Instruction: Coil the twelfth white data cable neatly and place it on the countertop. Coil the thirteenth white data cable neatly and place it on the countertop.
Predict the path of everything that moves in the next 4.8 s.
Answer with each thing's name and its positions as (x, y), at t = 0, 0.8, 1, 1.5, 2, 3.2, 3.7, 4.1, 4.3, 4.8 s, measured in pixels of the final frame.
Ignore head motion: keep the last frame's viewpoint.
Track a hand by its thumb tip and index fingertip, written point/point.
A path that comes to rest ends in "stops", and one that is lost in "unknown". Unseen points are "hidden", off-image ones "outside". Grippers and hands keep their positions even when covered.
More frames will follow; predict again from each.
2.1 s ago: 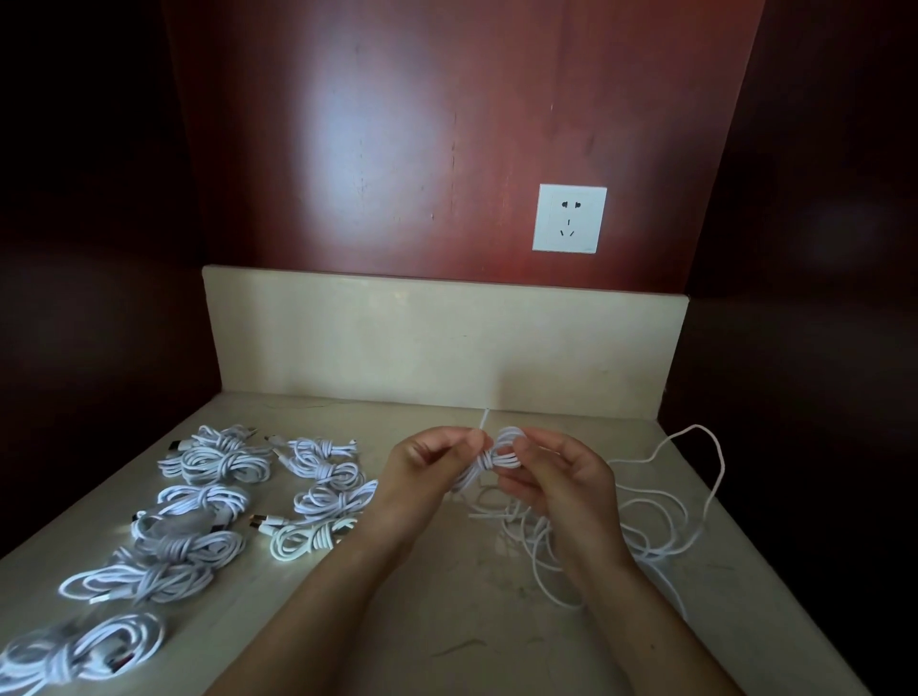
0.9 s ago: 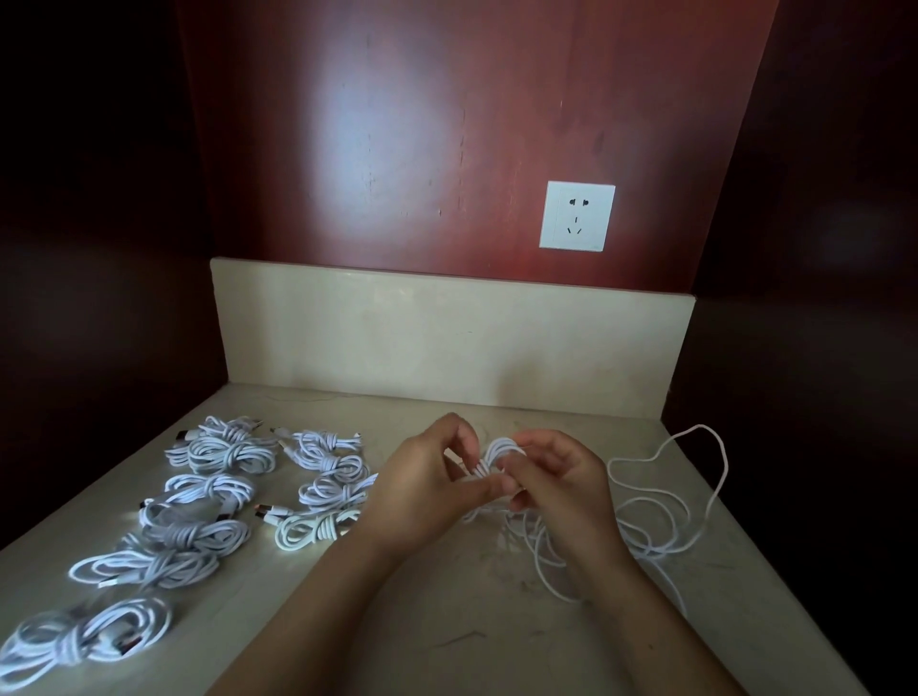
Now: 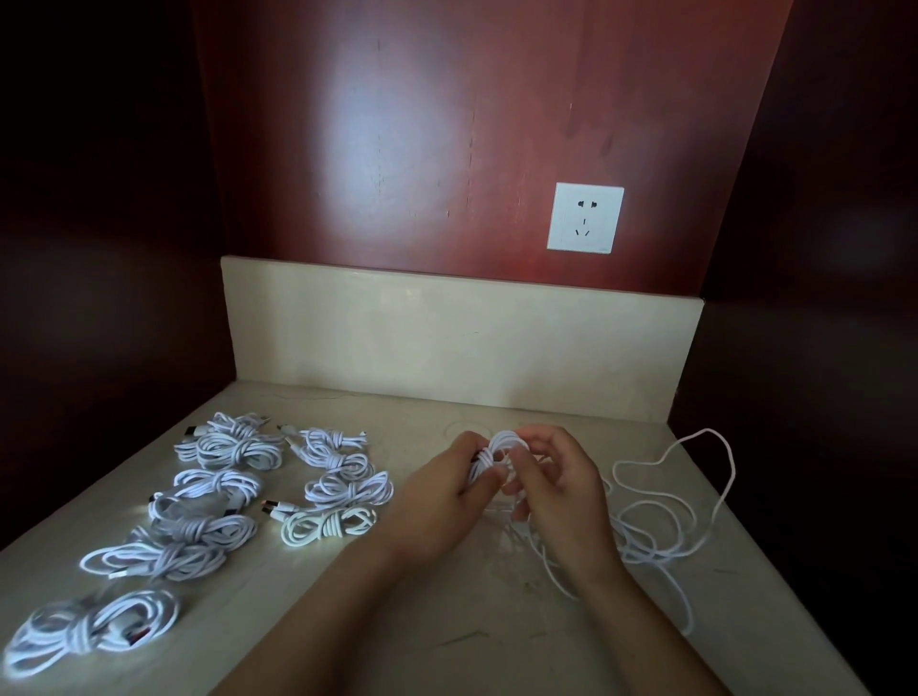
white data cable: (495, 453) (500, 446) (496, 451) (475, 462) (336, 554) (289, 567) stops
white data cable: (631, 545) (631, 545) (631, 545) (631, 545) (631, 545) (631, 545) (538, 514) (534, 480) (543, 483) (605, 480)
left hand: (502, 463)/(495, 459) (508, 443)/(496, 456) (511, 448)/(498, 468) (505, 472)/(479, 480) (328, 563)/(342, 533) (509, 549)/(532, 524) (514, 518)/(538, 502) (479, 466)/(496, 453) (476, 455)/(483, 454) (501, 454)/(503, 462)
right hand: (512, 446)/(509, 439) (527, 435)/(522, 439) (538, 436)/(532, 437) (507, 447)/(504, 432) (381, 566)/(375, 558) (565, 578)/(549, 548) (545, 523)/(529, 512) (568, 493)/(546, 461) (588, 496)/(569, 475) (533, 480)/(515, 454)

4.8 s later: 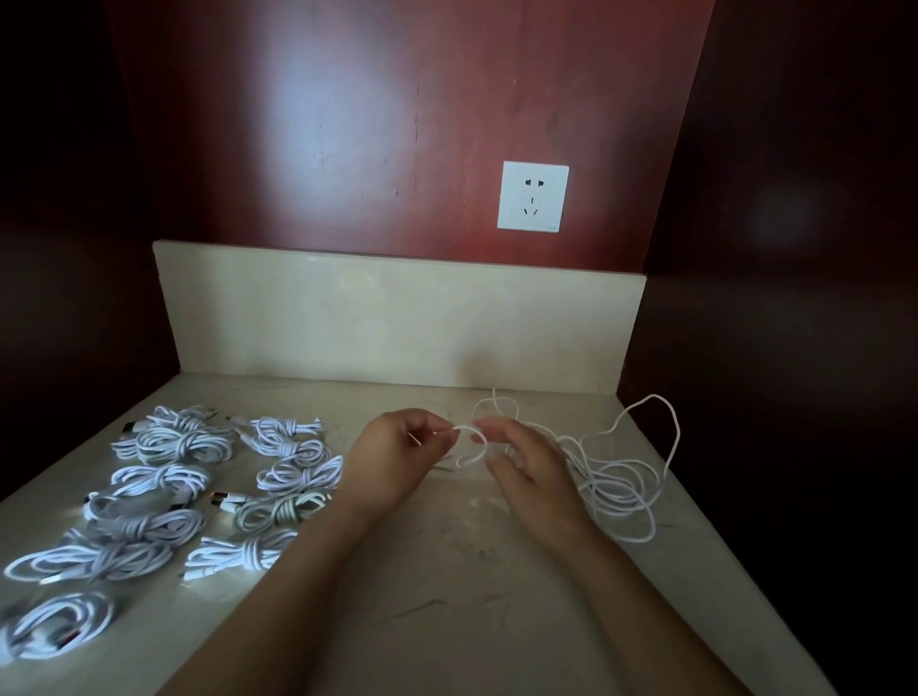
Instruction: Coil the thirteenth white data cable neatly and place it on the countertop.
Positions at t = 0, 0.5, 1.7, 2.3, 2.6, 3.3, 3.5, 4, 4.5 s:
white data cable: (552, 448) (507, 432) (557, 465) (567, 468) (564, 465) (548, 472) (548, 471) (552, 472) (553, 476)
left hand: (456, 430)/(457, 438) (470, 425)/(456, 468) (405, 374)/(425, 397) (437, 407)/(458, 402) (444, 401)/(473, 407) (392, 383)/(416, 387) (377, 371)/(401, 389) (356, 377)/(375, 402) (390, 382)/(385, 395)
right hand: (486, 453)/(469, 430) (525, 415)/(510, 420) (472, 452)/(488, 476) (493, 444)/(503, 476) (487, 448)/(493, 480) (441, 485)/(414, 451) (438, 486)/(431, 484) (445, 478)/(449, 493) (451, 485)/(459, 502)

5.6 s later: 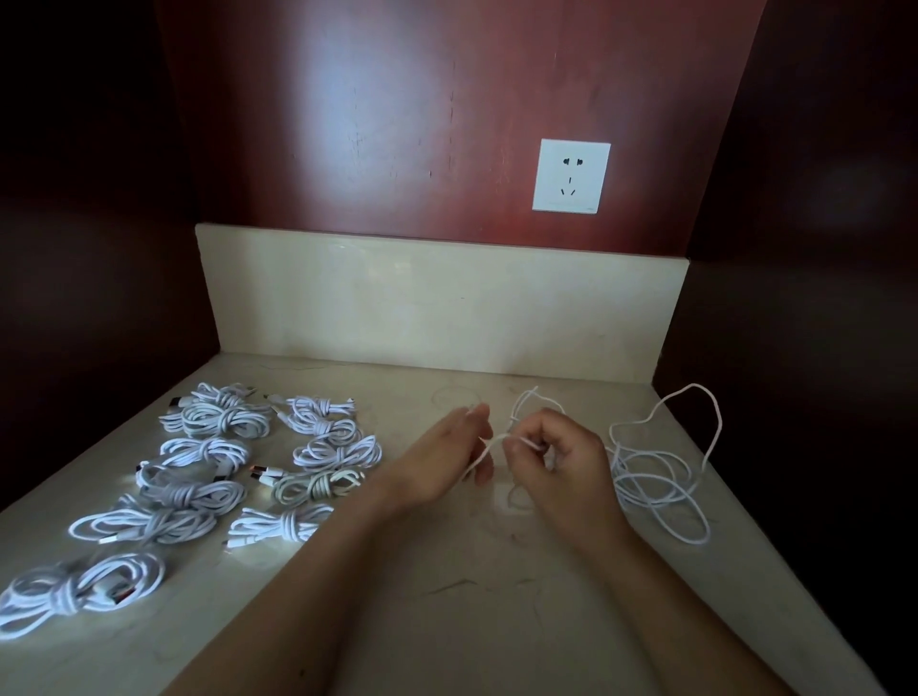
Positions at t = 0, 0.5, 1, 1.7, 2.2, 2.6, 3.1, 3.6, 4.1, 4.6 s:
white data cable: (505, 442) (510, 417) (459, 411) (419, 426) (474, 443) (501, 432) (449, 381) (436, 403) (390, 385) (464, 433)
left hand: (488, 397)/(488, 454) (507, 406)/(496, 453) (447, 369)/(472, 359) (382, 358)/(394, 374) (460, 369)/(491, 438) (510, 418)/(496, 458) (440, 366)/(468, 381) (415, 361)/(446, 365) (414, 366)/(398, 384) (487, 433)/(475, 450)
right hand: (507, 439)/(517, 458) (527, 412)/(513, 411) (503, 444)/(496, 436) (475, 464)/(477, 476) (483, 442)/(505, 447) (519, 423)/(506, 420) (504, 428)/(501, 412) (486, 453)/(464, 433) (472, 471)/(483, 478) (472, 444)/(507, 462)

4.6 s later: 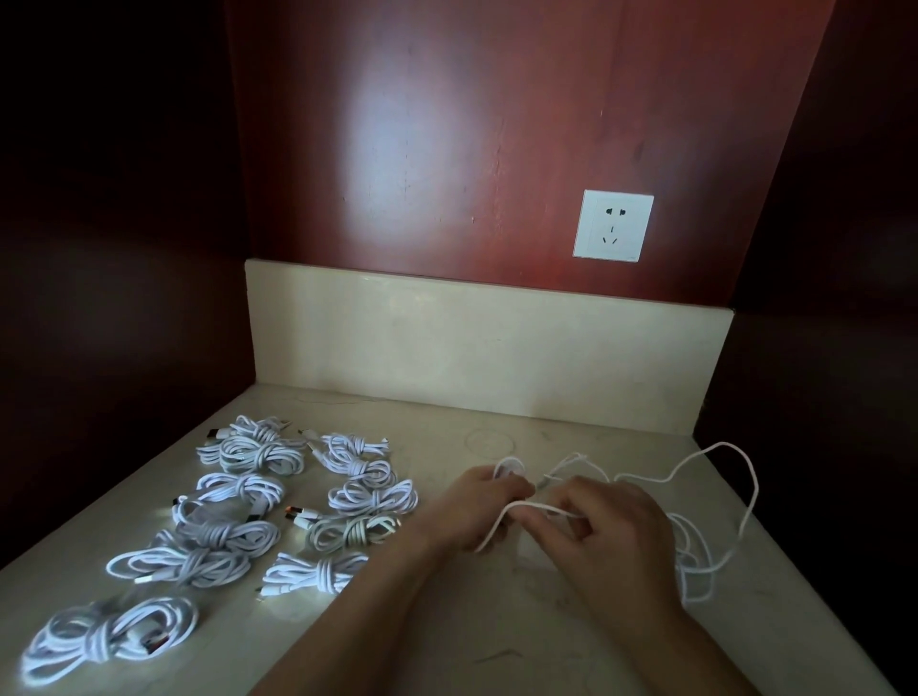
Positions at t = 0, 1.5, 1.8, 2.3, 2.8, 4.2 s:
white data cable: (508, 485) (495, 446) (486, 467) (447, 437) (469, 451) (488, 443)
left hand: (529, 485)/(518, 504) (487, 420)/(525, 441) (471, 415)/(506, 430) (467, 417)/(465, 427) (484, 449)/(481, 461) (475, 395)/(517, 415)
right hand: (520, 500)/(555, 520) (546, 494)/(541, 492) (524, 517)/(532, 529) (515, 541)/(528, 551) (512, 507)/(526, 517) (542, 505)/(532, 493)

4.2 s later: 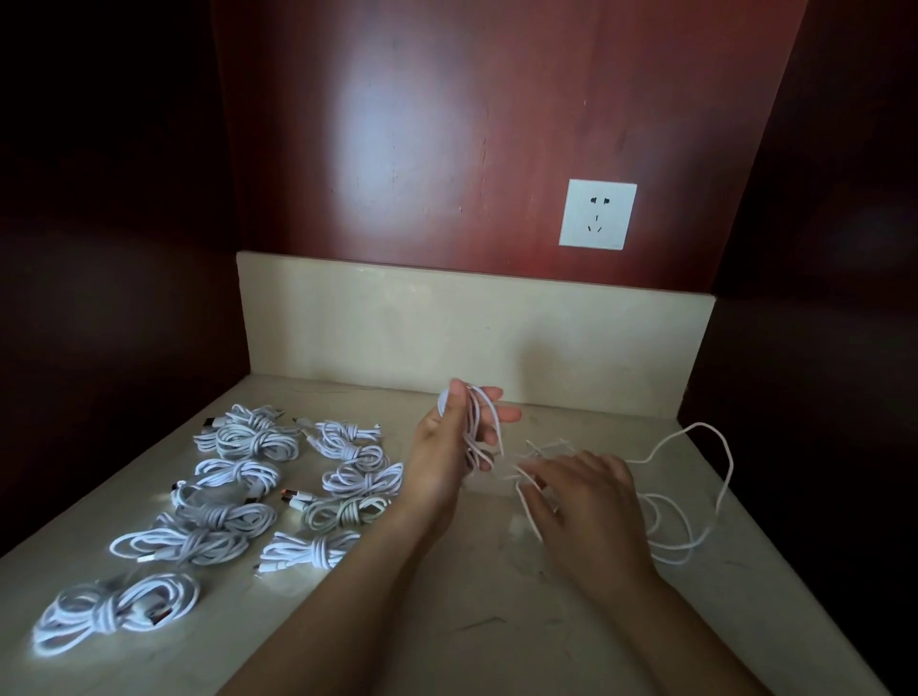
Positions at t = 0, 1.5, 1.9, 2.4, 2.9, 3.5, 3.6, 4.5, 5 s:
white data cable: (475, 426) (413, 403) (471, 452) (496, 512) (511, 506) (466, 441) (464, 438) (449, 414) (489, 485)
left hand: (461, 380)/(501, 399) (422, 379)/(433, 401) (501, 418)/(489, 463) (528, 436)/(531, 537) (542, 464)/(531, 524) (464, 386)/(508, 411) (458, 385)/(503, 408) (465, 398)/(467, 426) (501, 410)/(503, 505)
right hand: (527, 484)/(518, 473) (496, 516)/(512, 527) (518, 470)/(519, 490) (531, 460)/(543, 487) (555, 449)/(550, 489) (527, 471)/(521, 476) (523, 474)/(516, 478) (519, 496)/(521, 522) (529, 453)/(516, 468)

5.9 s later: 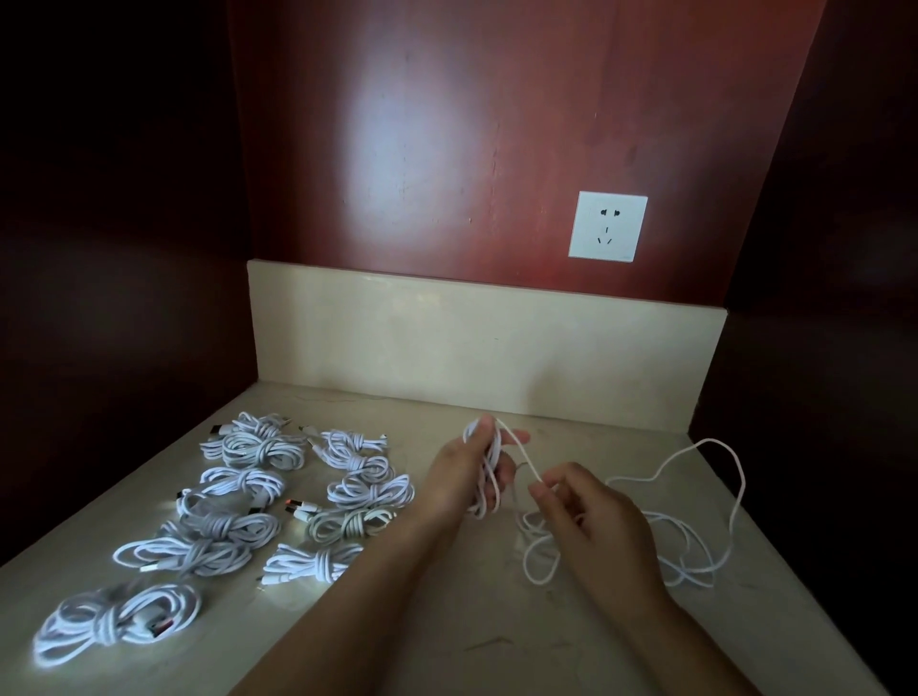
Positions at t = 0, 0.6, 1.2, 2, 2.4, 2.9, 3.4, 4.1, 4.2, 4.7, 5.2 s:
white data cable: (486, 465) (430, 434) (451, 435) (508, 467) (514, 475) (517, 489) (525, 483) (509, 463) (508, 470) (516, 492) (483, 447)
left hand: (489, 414)/(529, 441) (419, 383)/(438, 409) (465, 408)/(479, 435) (528, 462)/(520, 490) (516, 513)/(550, 463) (517, 528)/(548, 499) (539, 503)/(554, 489) (503, 413)/(484, 456) (506, 418)/(484, 459) (516, 440)/(492, 473) (474, 395)/(453, 439)
right hand: (534, 483)/(540, 489) (520, 503)/(532, 520) (577, 474)/(559, 459) (531, 468)/(527, 458) (522, 451)/(512, 440) (504, 496)/(495, 458) (517, 463)/(516, 462) (531, 435)/(531, 456) (529, 444)/(526, 459) (526, 446)/(520, 451) (480, 491)/(459, 511)

